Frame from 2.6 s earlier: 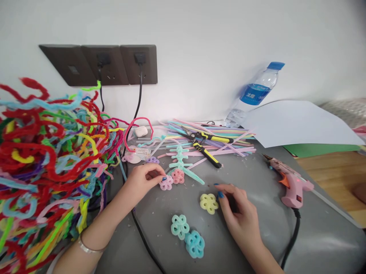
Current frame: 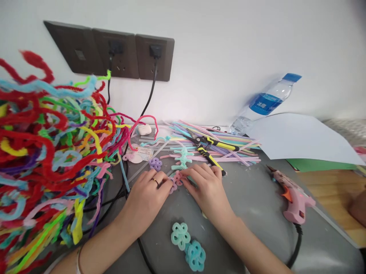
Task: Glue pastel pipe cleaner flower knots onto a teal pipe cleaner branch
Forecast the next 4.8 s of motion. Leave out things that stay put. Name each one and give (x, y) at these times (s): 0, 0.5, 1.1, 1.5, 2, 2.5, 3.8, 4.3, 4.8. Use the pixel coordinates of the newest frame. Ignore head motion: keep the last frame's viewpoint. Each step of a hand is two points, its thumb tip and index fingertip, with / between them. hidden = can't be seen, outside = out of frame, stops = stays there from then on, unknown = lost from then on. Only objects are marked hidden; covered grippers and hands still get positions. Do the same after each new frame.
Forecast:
pink hot glue gun: (294, 196) (294, 196) (294, 196) (294, 196) (294, 196) (294, 196) (294, 196) (314, 202) (335, 210)
left hand: (167, 184)/(170, 187) (172, 215)/(175, 193) (177, 214)/(174, 190) (178, 210)/(174, 188) (180, 212)/(173, 188) (178, 212)/(173, 189) (165, 209)/(175, 190) (199, 213)/(210, 198) (165, 156)/(170, 157)
right hand: (183, 175)/(181, 177) (182, 174)/(179, 176) (179, 174)/(177, 176) (178, 175)/(177, 176) (178, 175)/(178, 177) (177, 175)/(176, 176) (286, 208)/(285, 218) unknown

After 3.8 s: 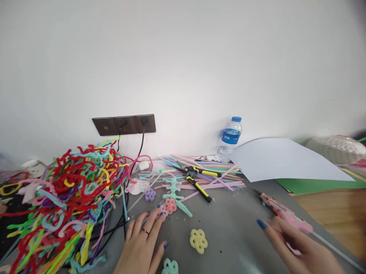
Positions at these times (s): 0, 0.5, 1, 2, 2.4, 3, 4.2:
pink hot glue gun: (286, 217) (308, 227) (335, 238) (209, 211) (206, 211) (208, 211) (221, 220)
left hand: (156, 236)/(164, 216) (180, 235)/(190, 221) (157, 186)/(162, 187) (162, 195)/(165, 198) stops

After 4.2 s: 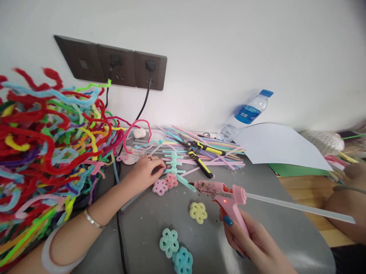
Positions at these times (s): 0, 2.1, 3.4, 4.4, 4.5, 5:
yellow pipe cleaner flower: (198, 212) (198, 212) (192, 210) (183, 185) stops
pink hot glue gun: (226, 197) (271, 199) stops
left hand: (160, 168)/(165, 170) (159, 164)/(160, 167) (162, 169)/(166, 172) (166, 178)/(171, 180) (166, 181)/(172, 183) (167, 182)/(168, 182)
right hand: (226, 216)/(234, 241) (276, 216)/(280, 226) (195, 213)/(187, 213) (190, 189)/(186, 196) (189, 191)/(184, 196) (187, 190)/(183, 195)

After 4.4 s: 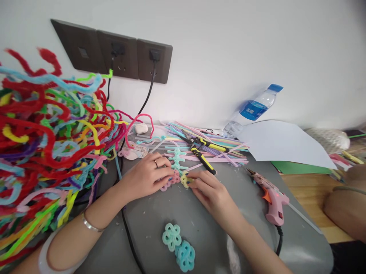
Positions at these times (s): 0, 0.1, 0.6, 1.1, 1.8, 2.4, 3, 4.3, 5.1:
left hand: (168, 174)/(174, 176) (169, 177)/(175, 179) (170, 178)/(170, 178) (169, 178)/(171, 177) (166, 171)/(171, 172) (173, 171)/(176, 172) (172, 171)/(173, 172) (163, 177)/(162, 179) (163, 178)/(162, 181)

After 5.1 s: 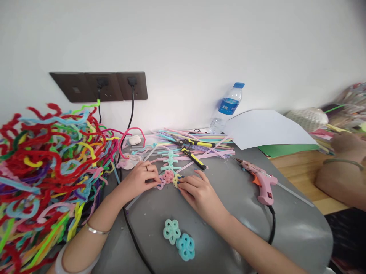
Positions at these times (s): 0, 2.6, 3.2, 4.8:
light pink pipe cleaner flower: (161, 183) hidden (163, 174) (165, 184)
yellow pipe cleaner flower: (177, 180) hidden (185, 173) (185, 178)
purple pipe cleaner flower: hidden (134, 213) (134, 213) (156, 213)
teal pipe cleaner branch with coral flower: (170, 163) hidden (172, 155) (174, 162)
right hand: (182, 185)/(177, 189) (271, 193)/(268, 193) (214, 178)/(210, 179) (210, 201)/(200, 194)

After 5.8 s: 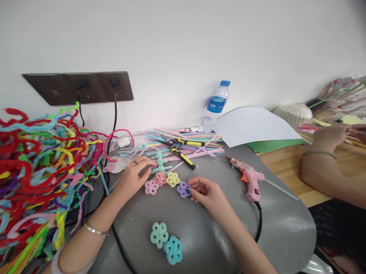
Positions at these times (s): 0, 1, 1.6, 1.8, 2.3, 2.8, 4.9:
purple pipe cleaner flower: (184, 190) (189, 198) stops
pink hot glue gun: (250, 177) (250, 176) (268, 188) (236, 198) (215, 196) (214, 196) (260, 174)
right hand: (186, 188)/(187, 187) (250, 186)/(259, 201) (254, 194)/(251, 198) (239, 198)/(224, 214) (214, 200)/(214, 231) (214, 201)/(208, 219) (249, 183)/(254, 193)

